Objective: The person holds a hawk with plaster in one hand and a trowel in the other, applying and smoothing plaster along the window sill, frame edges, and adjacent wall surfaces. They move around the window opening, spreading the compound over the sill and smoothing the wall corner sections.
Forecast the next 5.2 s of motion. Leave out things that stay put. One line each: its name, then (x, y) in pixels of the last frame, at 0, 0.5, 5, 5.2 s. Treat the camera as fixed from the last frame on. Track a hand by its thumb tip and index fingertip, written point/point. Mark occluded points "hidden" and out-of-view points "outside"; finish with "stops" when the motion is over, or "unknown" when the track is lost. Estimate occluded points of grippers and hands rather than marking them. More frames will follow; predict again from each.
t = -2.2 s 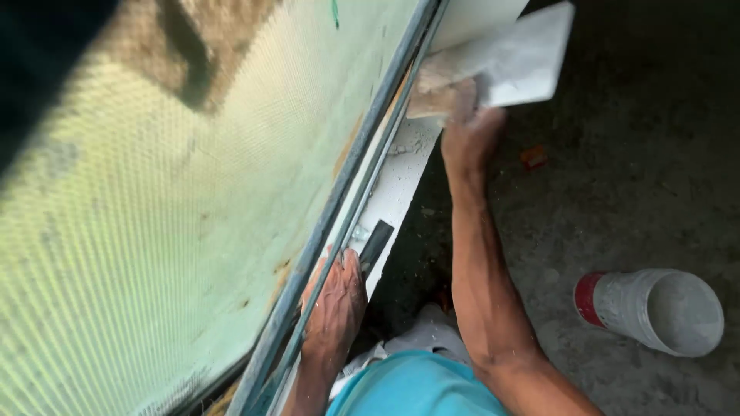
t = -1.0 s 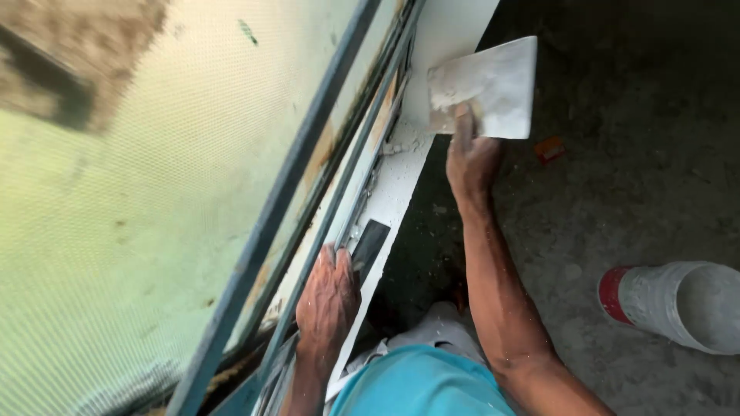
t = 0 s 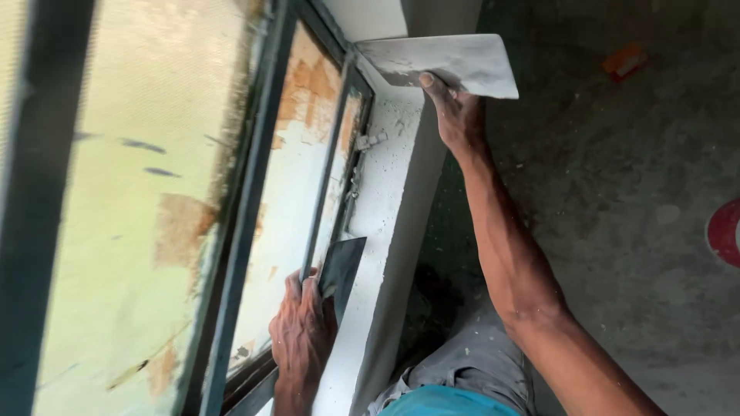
large silver plastering blade: (445, 65) (475, 84) (437, 139) (412, 127)
small dark steel putty blade: (341, 275) (340, 278) (321, 317) (336, 297)
left hand: (322, 299)/(314, 275) (321, 303)/(316, 284) (286, 319)/(280, 306) (327, 308)/(317, 302)
right hand: (428, 83)/(434, 73) (468, 104)/(457, 105) (410, 161)/(426, 157) (378, 142)/(391, 141)

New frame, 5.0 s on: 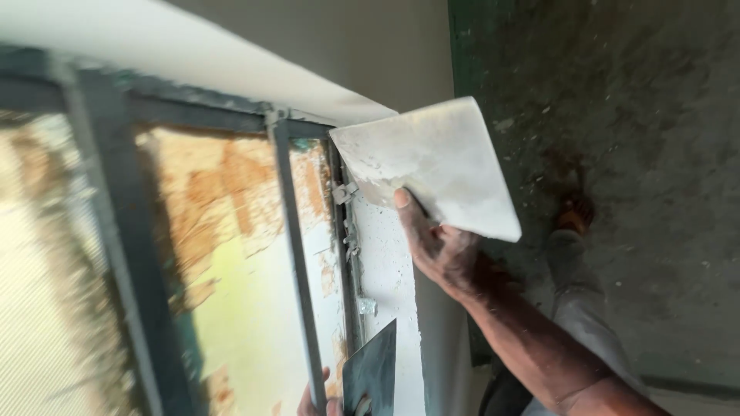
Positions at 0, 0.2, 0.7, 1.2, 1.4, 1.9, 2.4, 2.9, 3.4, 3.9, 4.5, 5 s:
large silver plastering blade: (430, 165) (389, 175) (350, 175) (390, 169) (376, 148) (378, 133) (370, 127) (415, 140) (357, 161) (386, 137) (392, 120) (468, 158)
small dark steel putty blade: (371, 376) (374, 379) (371, 393) (370, 393) (367, 393) (376, 385) (372, 388) stops
left hand: (333, 393)/(324, 376) (366, 400)/(354, 390) (361, 407)/(345, 383) (359, 407)/(341, 382) (356, 410)/(338, 391) outside/(345, 397) outside/(339, 403) outside/(339, 396) (360, 414)/(341, 400) outside/(338, 402) stops
right hand: (404, 204)/(423, 194) (350, 210)/(368, 200) (322, 207)/(347, 187) (339, 198)/(350, 185) (336, 188)/(362, 169) (343, 187)/(366, 160) (349, 166)/(357, 162) (361, 175)/(379, 159) (337, 191)/(369, 171) (355, 172)/(376, 149) (361, 161)/(383, 140) (412, 186)/(422, 169)

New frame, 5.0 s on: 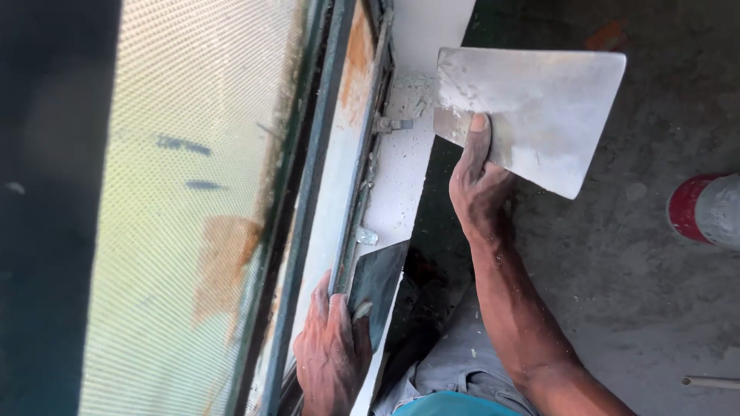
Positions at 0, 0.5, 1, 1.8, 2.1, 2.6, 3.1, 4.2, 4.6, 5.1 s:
large silver plastering blade: (528, 113) (616, 203) outside (522, 89) (453, 73) (436, 75) (492, 64) (466, 71) (448, 65) (481, 71)
small dark steel putty blade: (377, 291) (474, 267) (440, 149) (418, 212) (414, 212) (414, 222) (415, 206) (413, 216) stops
left hand: (360, 319)/(344, 300) (443, 297)/(436, 282) (427, 142)/(423, 140) (411, 199)/(397, 194) (408, 199)/(395, 191) (411, 203)/(398, 198) (409, 196)/(400, 192) (411, 201)/(398, 195) stops
right hand: (477, 123)/(479, 116) (586, 211)/(583, 200) outside (481, 116)/(479, 114) (427, 96)/(431, 93) (413, 101)/(436, 87) (437, 101)/(453, 83) (427, 95)/(437, 83) (420, 93)/(447, 72) (433, 95)/(440, 84)

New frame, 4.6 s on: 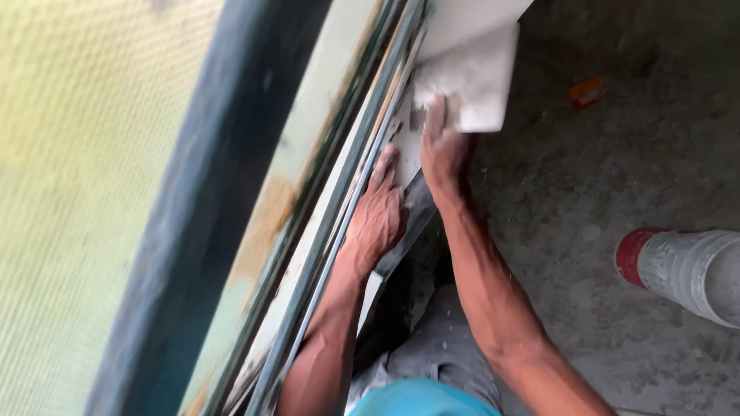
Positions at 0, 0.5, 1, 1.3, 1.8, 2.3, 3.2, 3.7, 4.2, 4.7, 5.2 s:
large silver plastering blade: (467, 83) (495, 96) (475, 90) (464, 87) (482, 92) (468, 86) (455, 76) (464, 80) (502, 87) (542, 61) (499, 65)
small dark steel putty blade: (409, 222) (409, 222) (409, 222) (409, 224) (408, 227) (408, 220) (409, 224) (411, 218) (413, 215) (412, 215) (418, 207)
right hand: (436, 104)/(463, 90) (447, 109)/(453, 100) (431, 110)/(445, 98) (426, 99)/(445, 88) (437, 115)/(448, 99) (427, 107)/(442, 96) (424, 92)/(433, 86) (435, 101)/(440, 90) (463, 119)/(464, 123) (536, 94)/(527, 85) (485, 82)/(490, 80)

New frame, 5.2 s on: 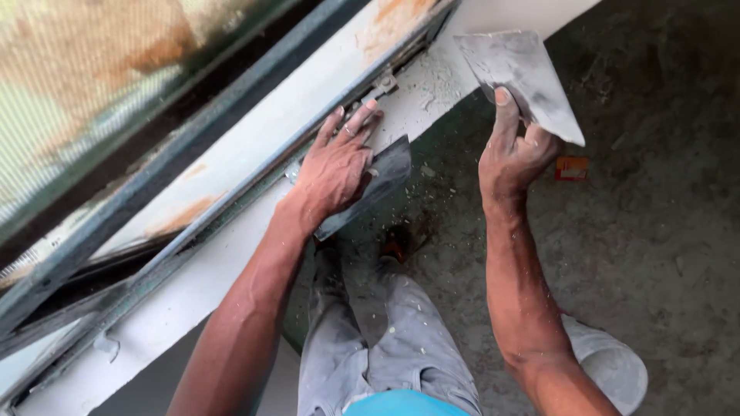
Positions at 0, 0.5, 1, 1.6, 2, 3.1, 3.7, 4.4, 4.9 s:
large silver plastering blade: (520, 81) (501, 43) (538, 66) (493, 51) (503, 64) (497, 54) (538, 259) (593, 277) (586, 268)
small dark steel putty blade: (372, 185) (375, 176) (374, 178) (373, 177) (378, 181) (377, 181) (404, 161) (425, 135) (416, 110)
left hand: (369, 177)/(358, 165) (372, 175)/(360, 167) (368, 173)/(359, 164) (368, 173)/(361, 167) (372, 170)/(362, 164) (374, 177)/(363, 166) (383, 192)/(394, 160) (432, 129)/(442, 109) (428, 107)/(432, 76)
right hand: (498, 91)/(503, 93) (483, 76)/(485, 65) (502, 80)/(499, 99) (480, 74)/(482, 64) (481, 74)/(482, 78) (480, 77)/(489, 70) (517, 274)/(519, 274) (572, 289)/(568, 287) (566, 281)/(562, 280)

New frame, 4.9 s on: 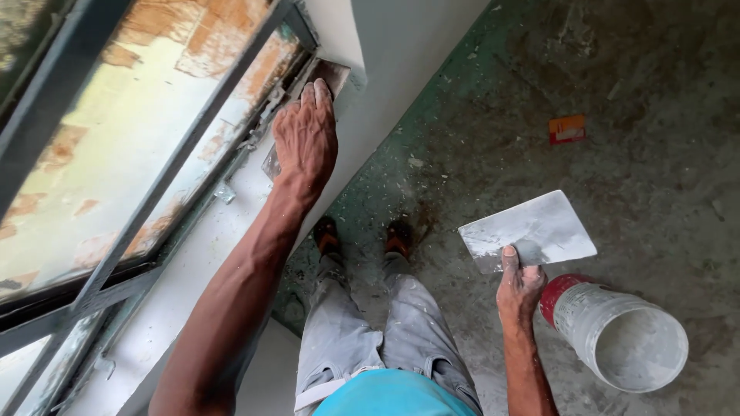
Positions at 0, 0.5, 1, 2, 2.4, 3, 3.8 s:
large silver plastering blade: (528, 232) (521, 237) (522, 222) (399, 157) (380, 126) (367, 125) (390, 136)
small dark steel putty blade: (308, 116) (317, 113) (359, 244) (211, 290) (240, 287) (230, 264) (232, 260)
left hand: (317, 110)/(314, 82) (316, 103)/(323, 83) (343, 235)/(344, 221) (205, 271)/(214, 255) (234, 269)/(226, 248) (235, 270)/(226, 251) (232, 264)/(226, 246)
right hand: (508, 249)/(510, 248) (503, 253)/(505, 251) (505, 242)/(520, 226) (405, 179)/(418, 185) (381, 134)/(372, 145) (373, 145)/(381, 149) (380, 138)/(365, 151)

